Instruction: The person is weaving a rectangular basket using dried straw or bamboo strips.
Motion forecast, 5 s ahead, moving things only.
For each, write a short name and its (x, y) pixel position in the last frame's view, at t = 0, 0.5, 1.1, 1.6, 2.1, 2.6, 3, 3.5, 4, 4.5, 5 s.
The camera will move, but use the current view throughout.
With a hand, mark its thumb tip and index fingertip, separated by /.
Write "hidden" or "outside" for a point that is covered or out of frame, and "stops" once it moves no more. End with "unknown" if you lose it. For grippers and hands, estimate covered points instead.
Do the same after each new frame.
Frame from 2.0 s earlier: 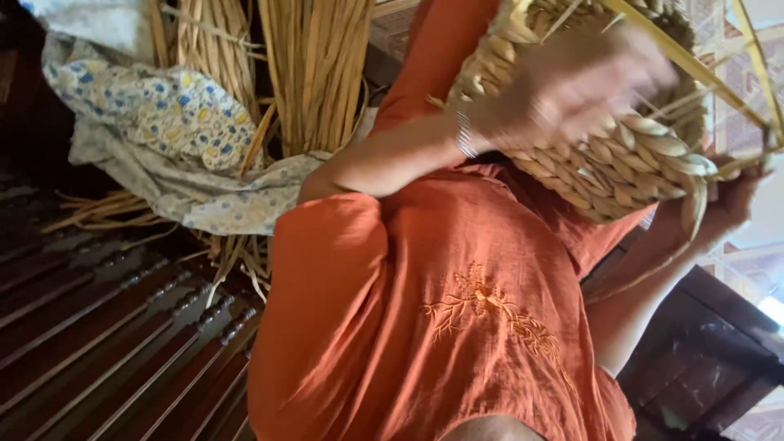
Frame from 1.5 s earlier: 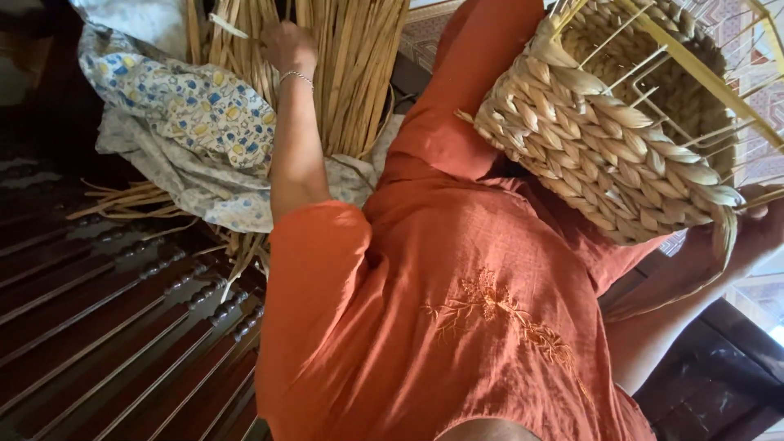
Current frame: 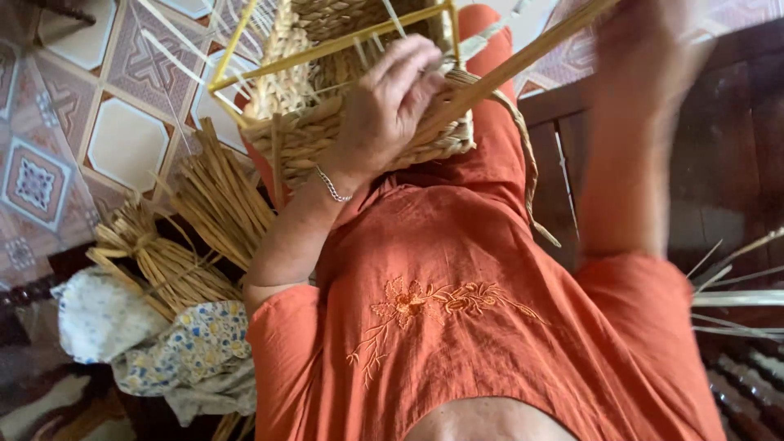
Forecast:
woven rectangular basket with yellow frame: (355, 86) (352, 93) (354, 90) (351, 91) (352, 95) (332, 84) (324, 73) (374, 62) (376, 71) (375, 64) (364, 52)
long dried straw strip: (514, 64) (475, 36) (465, 62) (503, 51) (488, 80) (385, 39) (321, 78) (385, 114) (384, 115) (379, 127) (364, 126)
left hand: (445, 92)/(442, 66) (440, 55)/(442, 55) (437, 54)/(432, 76) (433, 69)/(433, 74) (468, 60)/(444, 79) (275, 28)/(262, 63) (118, 62)/(131, 103) (225, 82)/(224, 107) (236, 99)/(235, 113) (244, 90)/(228, 74) (253, 102)/(241, 78)

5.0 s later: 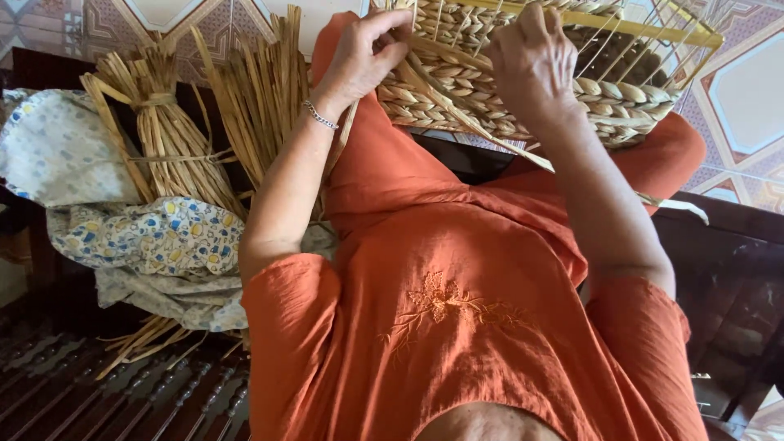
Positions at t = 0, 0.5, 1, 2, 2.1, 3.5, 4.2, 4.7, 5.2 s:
long dried straw strip: (490, 135) (470, 127) (473, 128) (476, 135) (476, 131) (473, 42) (564, 100) (576, 115) (491, 56)
left hand: (403, 47)/(414, 20) (427, 59)/(429, 40) (419, 47)/(423, 29) (414, 42)/(427, 35) (420, 41)/(429, 34) (445, 44)/(438, 41) (446, 28)/(442, 15) (459, 27)/(457, 23) (452, 44)/(460, 42)
right hand: (486, 51)/(500, 50) (475, 15)/(470, 21) (459, 41)/(484, 49) (477, 39)/(486, 42) (473, 34)/(489, 31) (503, 33)/(518, 33) (475, 57)/(490, 55) (473, 88)/(489, 86) (501, 60)/(498, 52)

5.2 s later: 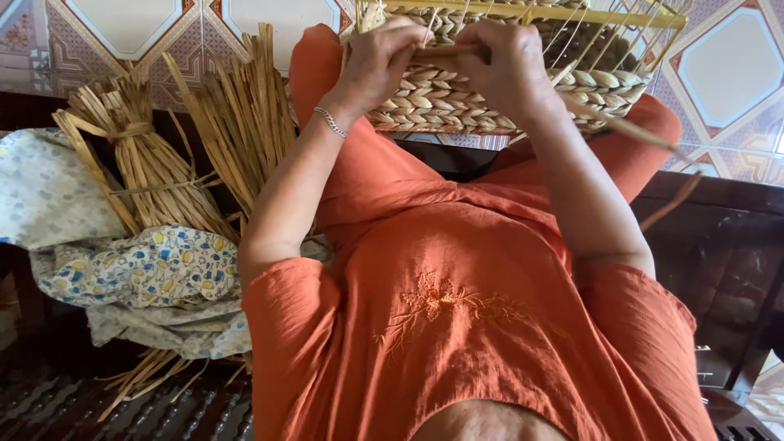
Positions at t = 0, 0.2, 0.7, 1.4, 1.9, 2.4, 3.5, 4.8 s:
woven rectangular basket with yellow frame: (508, 67) (508, 66) (507, 65) (508, 73) (498, 74) (493, 73) (499, 79) (489, 73)
long dried straw strip: (451, 51) (563, 62) (481, 94) (459, 85) (473, 79) (477, 50) (565, 113) (465, 79)
left hand: (411, 43)/(419, 41) (416, 72)/(427, 40) (437, 62)/(428, 43) (429, 32)/(426, 28) (434, 37)/(444, 30) (457, 83)/(439, 67) (450, 32)/(454, 25) (444, 40)/(444, 41)
right hand: (461, 54)/(457, 47) (453, 34)/(445, 40) (471, 33)/(475, 37) (465, 55)/(483, 66) (482, 89)/(502, 92) (489, 37)/(502, 49) (452, 84)/(490, 67) (477, 57)/(492, 57)

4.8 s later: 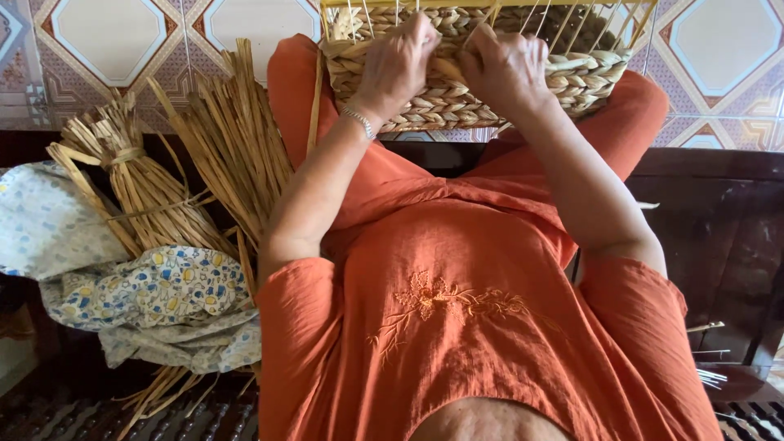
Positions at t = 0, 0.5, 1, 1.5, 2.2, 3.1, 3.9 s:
long dried straw strip: (453, 71) (476, 82) (466, 83) (525, 128) (442, 75) (528, 127) (475, 44)
left hand: (430, 34)/(429, 35) (362, 55)/(341, 45) (356, 77)/(349, 82) (422, 46)/(423, 34) (413, 65)/(415, 71) (439, 26)/(447, 15) (465, 77)/(448, 68)
right hand: (463, 48)/(479, 47) (479, 53)/(496, 59) (486, 55)/(490, 45) (535, 33)/(526, 28) (438, 54)/(458, 53) (652, 52)/(674, 32) (496, 26)/(512, 28)

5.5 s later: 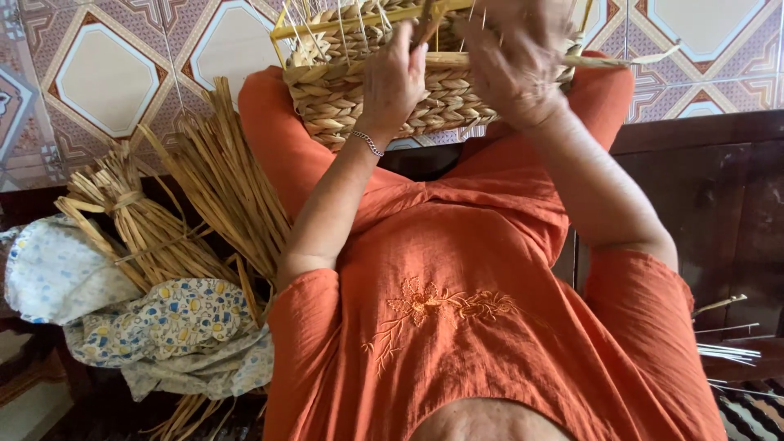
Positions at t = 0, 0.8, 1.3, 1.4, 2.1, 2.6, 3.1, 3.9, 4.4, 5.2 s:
long dried straw strip: (453, 59) (461, 81) (457, 83) (455, 79) (456, 80) (467, 94) (483, 102) (524, 115) (515, 69) (474, 50)
left hand: (425, 43)/(416, 31) (430, 56)/(431, 62) (385, 34)/(385, 41) (370, 20)/(370, 21) (412, 33)/(411, 22) (415, 46)/(415, 59) (441, 44)/(434, 58) (442, 39)/(428, 29) (451, 40)/(454, 43) (433, 58)/(444, 46)
right hand: (474, 26)/(457, 25) (438, 34)/(439, 32) (456, 36)/(445, 23) (447, 34)/(445, 27) (476, 55)/(467, 37) (498, 40)/(491, 55) (526, 37)/(511, 56) (621, 64)/(615, 52) (529, 69)/(545, 79) (478, 46)/(501, 32)

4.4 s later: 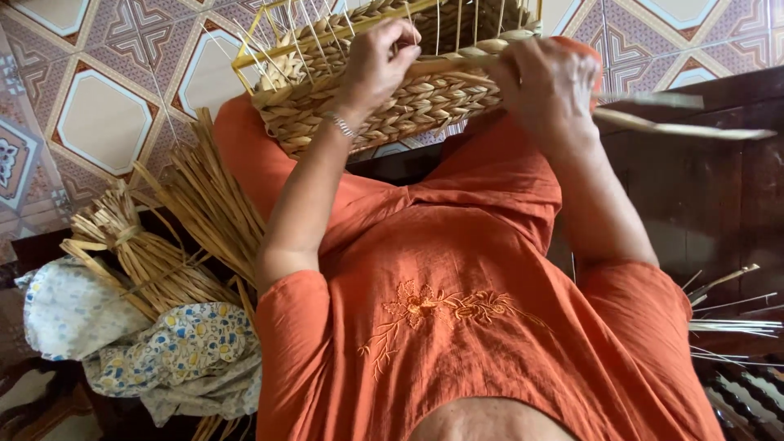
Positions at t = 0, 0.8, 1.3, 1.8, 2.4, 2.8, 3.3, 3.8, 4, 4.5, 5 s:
woven rectangular basket with yellow frame: (392, 74) (387, 77) (386, 82) (387, 75) (385, 77) (389, 83) (410, 86) (423, 67) (409, 71) (404, 82) (405, 83)
long dried straw strip: (478, 64) (435, 50) (454, 59) (449, 54) (458, 52) (464, 64) (469, 77) (509, 66) (495, 71) (490, 80) (473, 68)
long dried straw strip: hidden hidden hidden hidden hidden hidden hidden hidden (208, 207) (197, 231) (449, 168)
left hand: (414, 42)/(416, 45) (398, 62)/(406, 49) (415, 33)/(409, 1) (421, 63)/(443, 42) (421, 54)/(431, 52) (432, 26)/(422, 9) unknown
right hand: (491, 62)/(509, 70) (439, 45)/(459, 28) (454, 56)/(473, 49) (463, 48)/(462, 48) (456, 36)/(477, 25) (464, 55)/(490, 48) (487, 54)/(495, 53) (519, 47)/(527, 46) (510, 51)/(519, 50) (500, 55)/(509, 53) (488, 50)/(499, 47)

